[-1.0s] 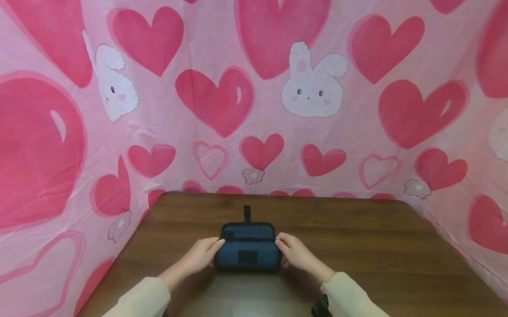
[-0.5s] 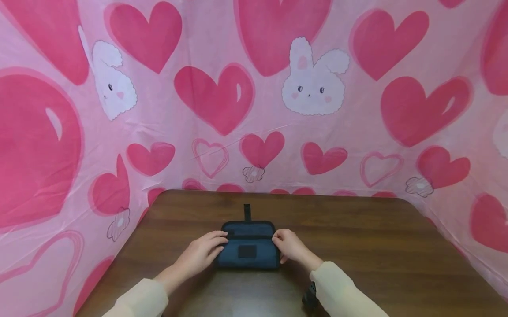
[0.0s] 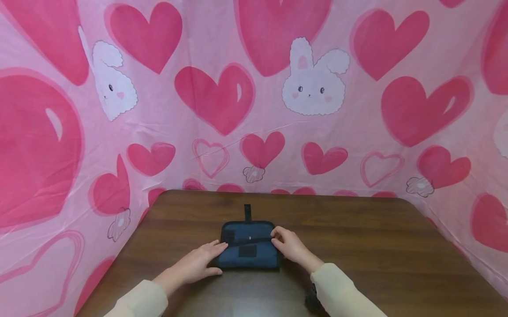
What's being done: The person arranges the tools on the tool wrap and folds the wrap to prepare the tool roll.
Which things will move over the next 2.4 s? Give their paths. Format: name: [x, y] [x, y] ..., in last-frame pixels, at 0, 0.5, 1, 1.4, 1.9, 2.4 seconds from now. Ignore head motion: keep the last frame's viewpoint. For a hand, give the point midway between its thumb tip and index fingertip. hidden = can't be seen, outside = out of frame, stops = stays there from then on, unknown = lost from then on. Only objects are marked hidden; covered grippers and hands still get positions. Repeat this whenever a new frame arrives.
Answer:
dark blue fabric tool roll: [248, 246] [248, 246] [248, 242] [248, 236] stops
left hand: [224, 262] [224, 263] [223, 251] [224, 231] stops
right hand: [271, 242] [269, 261] [270, 250] [268, 232] stops

